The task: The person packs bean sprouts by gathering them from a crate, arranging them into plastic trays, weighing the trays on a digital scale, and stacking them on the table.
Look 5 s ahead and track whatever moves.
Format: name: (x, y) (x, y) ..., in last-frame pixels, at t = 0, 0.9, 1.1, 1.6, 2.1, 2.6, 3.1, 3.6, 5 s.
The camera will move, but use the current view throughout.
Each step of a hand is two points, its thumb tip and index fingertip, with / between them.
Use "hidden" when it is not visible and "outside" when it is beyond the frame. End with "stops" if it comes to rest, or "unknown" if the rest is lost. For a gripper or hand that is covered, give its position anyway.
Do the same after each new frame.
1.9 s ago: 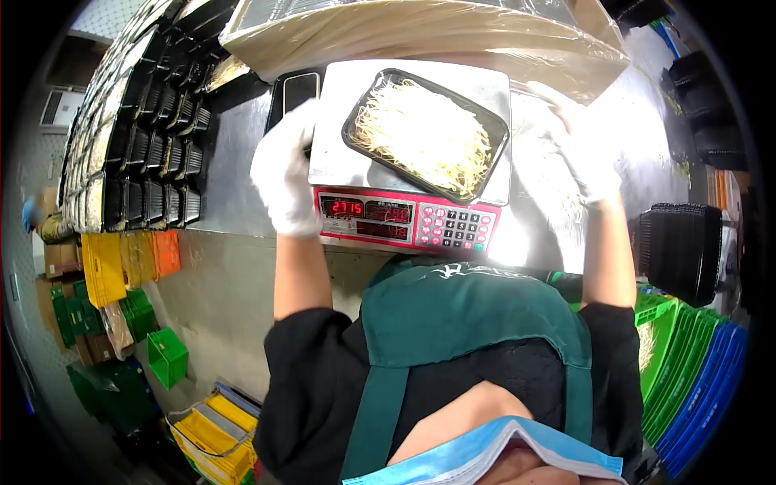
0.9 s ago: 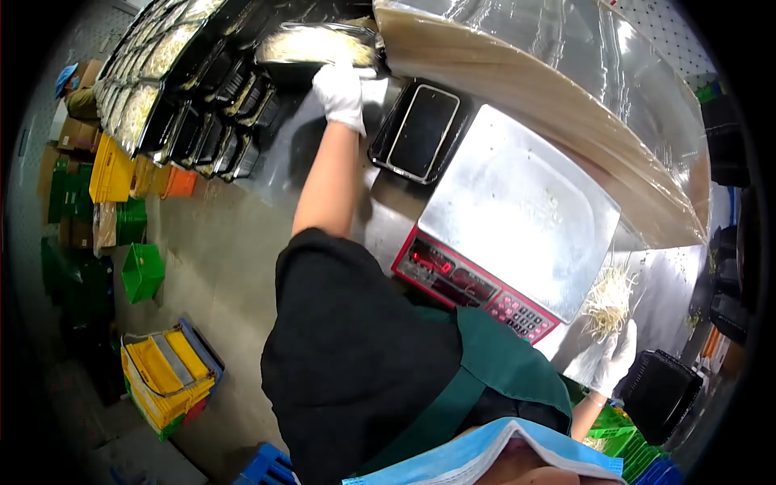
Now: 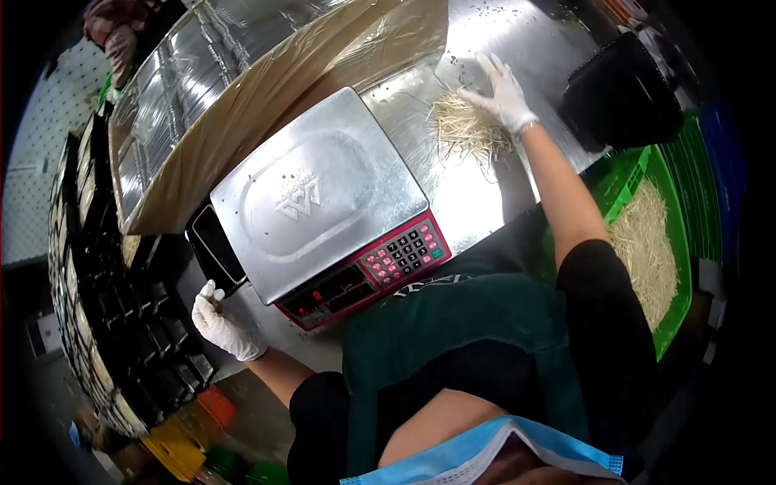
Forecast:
small bunch of bean sprouts: (467, 124) (635, 77) (685, 82) (646, 85) (645, 93) stops
left hand: (198, 299)/(207, 289) (483, 126)/(444, 103) (447, 97)/(411, 86) (521, 172)/(502, 140) (592, 178)/(591, 147) (622, 185)/(620, 167) (724, 313)/(738, 290) (731, 254)/(737, 209) (633, 266)/(645, 264)
right hand: (457, 96)/(483, 55) (645, 50)/(623, 17) unknown

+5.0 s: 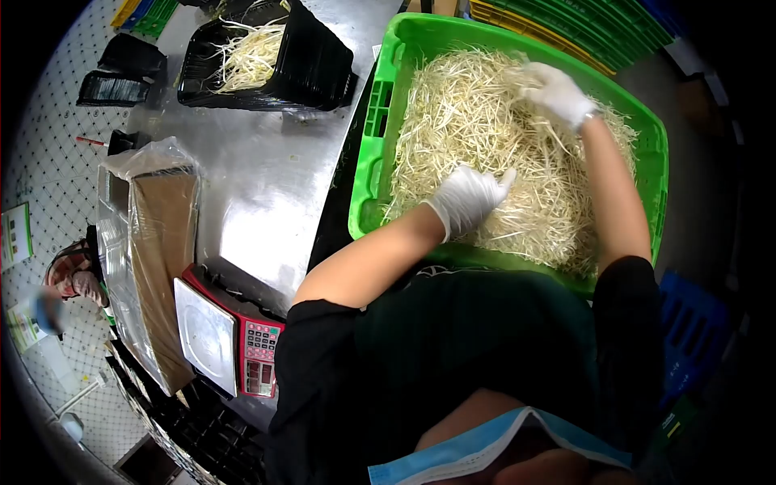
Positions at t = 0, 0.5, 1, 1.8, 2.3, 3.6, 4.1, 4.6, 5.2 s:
black plastic tray: (240, 57) (240, 57) (240, 57) (240, 57) (240, 57) (240, 57) (232, 49) (350, 193) (272, 270)
small bunch of bean sprouts: (250, 57) (250, 57) (250, 57) (250, 57) (250, 57) (250, 57) (242, 50) (368, 188) hidden
handful of bean sprouts: hidden (493, 147) (490, 141) (509, 202) (510, 146) (496, 132) (552, 117) (507, 127) (266, 268)
left hand: (487, 191)/(512, 169) (479, 160)/(469, 127) (462, 165)/(447, 128) (494, 188)/(493, 124) (488, 154)/(495, 103) (205, 63)/(202, 47) (160, 62)/(146, 70) (249, 226)/(246, 213) (284, 313)/(234, 271)
right hand: (513, 91)/(506, 75) (538, 105)/(527, 80) (535, 173)/(523, 145) (496, 150)/(514, 129) (518, 170)/(520, 112) (492, 148)/(516, 91) (544, 153)/(554, 92) (519, 161)/(524, 103) (285, 264)/(226, 249)

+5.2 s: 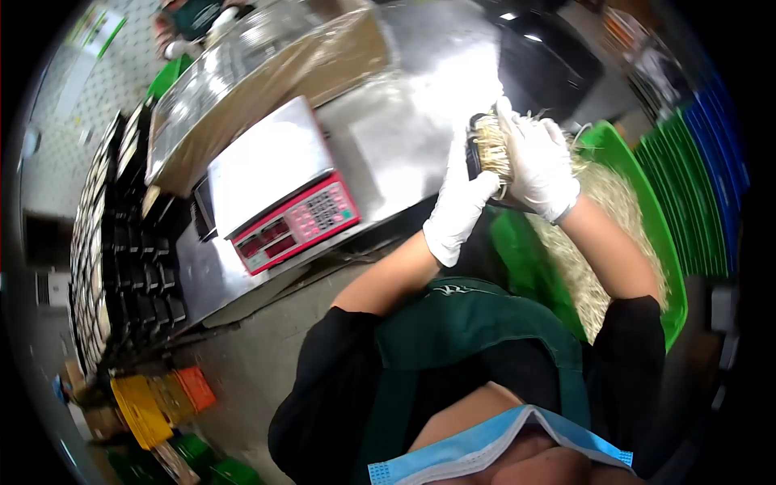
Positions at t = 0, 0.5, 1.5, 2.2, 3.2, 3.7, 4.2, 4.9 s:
black plastic tray: (491, 155) (264, 163) (236, 163) (255, 157) (233, 191) (239, 165) (245, 163) (202, 172)
handful of bean sprouts: (500, 148) (247, 170) hidden hidden hidden hidden hidden hidden
left hand: (494, 181)/(465, 125) (236, 184)/(228, 176) (201, 183)/(195, 169) (260, 168)/(255, 147) (258, 209)/(230, 175) (258, 177)/(225, 148) (268, 177)/(235, 149) (162, 180)/(170, 164)
right hand: (508, 160)/(500, 109) (242, 189)/(240, 158) (287, 122)/(268, 98) (277, 79)/(271, 78) (244, 146)/(232, 138) (246, 106)/(239, 107) (265, 25)/(269, 23) (216, 136)/(199, 109)

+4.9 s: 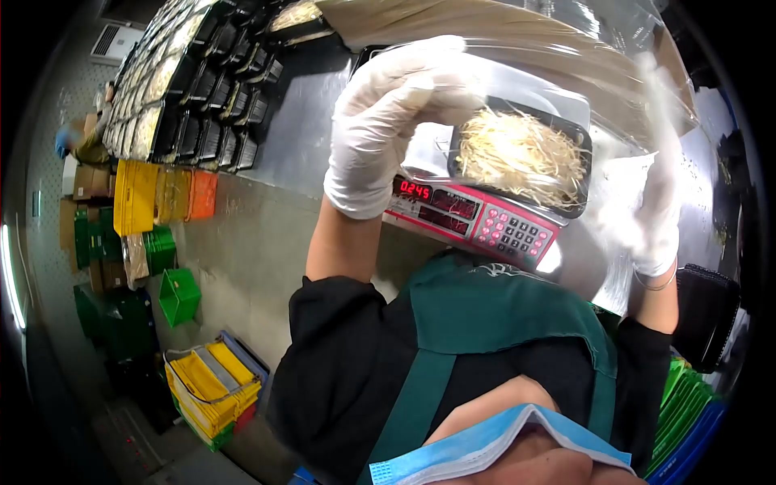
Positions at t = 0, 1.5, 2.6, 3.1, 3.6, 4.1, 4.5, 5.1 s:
black plastic tray: (519, 158) (521, 155) (516, 131) (516, 131) (340, 83) (290, 2) stops
clear plastic lid: (552, 139) (521, 151) (516, 129) (516, 129) (343, 81) outside stops
left hand: (435, 80)/(455, 55) (478, 90)/(480, 77) (408, 71)/(413, 56) (423, 173)/(441, 183) (338, 97)/(349, 106) (283, 2)/(293, 12) (405, 85)/(371, 49) (352, 121)/(333, 99)
right hand: (600, 169)/(615, 96) (583, 128)/(580, 117) (645, 186)/(654, 170) (714, 283)/(719, 269) (637, 268)/(639, 269) (679, 285)/(685, 279) unknown

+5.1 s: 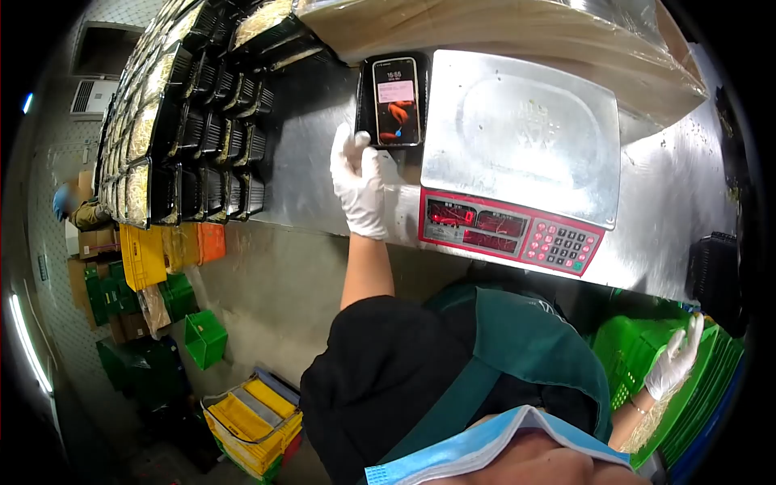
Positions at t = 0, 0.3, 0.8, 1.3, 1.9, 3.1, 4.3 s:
left hand: (374, 148)/(347, 124) (458, 212)/(462, 185) (605, 370)/(619, 352) (574, 313)/(587, 303) (536, 290)/(549, 283) (613, 366)/(615, 362) (652, 396)/(654, 394)
right hand: (685, 330)/(700, 315) (659, 335)/(671, 317) (639, 400)/(651, 386) (651, 361)/(664, 356) (651, 350)/(648, 369) (644, 372)/(666, 367) (660, 387)/(675, 381)

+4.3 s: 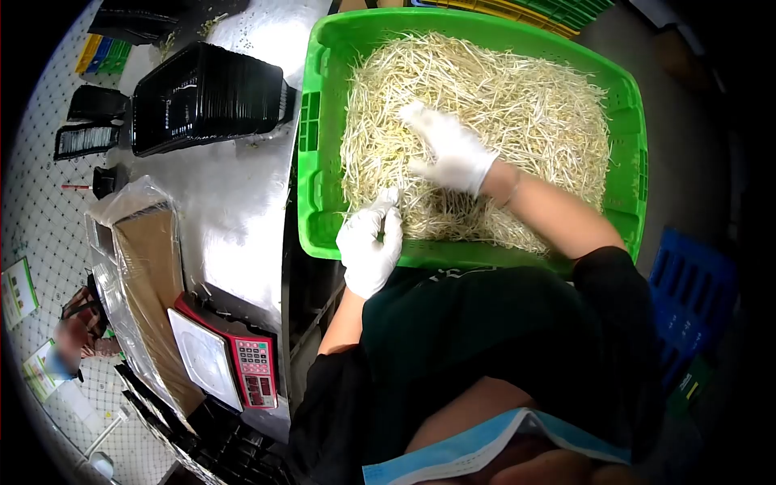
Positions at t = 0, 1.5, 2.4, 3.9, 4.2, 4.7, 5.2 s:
left hand: (391, 212)/(391, 206) (423, 217)/(414, 206) (570, 223)/(567, 207) (447, 204)/(447, 172) (403, 112)/(412, 68) (434, 211)/(430, 190) (445, 142)/(436, 100)
right hand: (414, 151)/(412, 101) (515, 160)/(539, 150) (550, 192)/(551, 158) (496, 213)/(468, 189) (461, 131)/(440, 75) (507, 183)/(488, 150) (479, 151)/(465, 110)

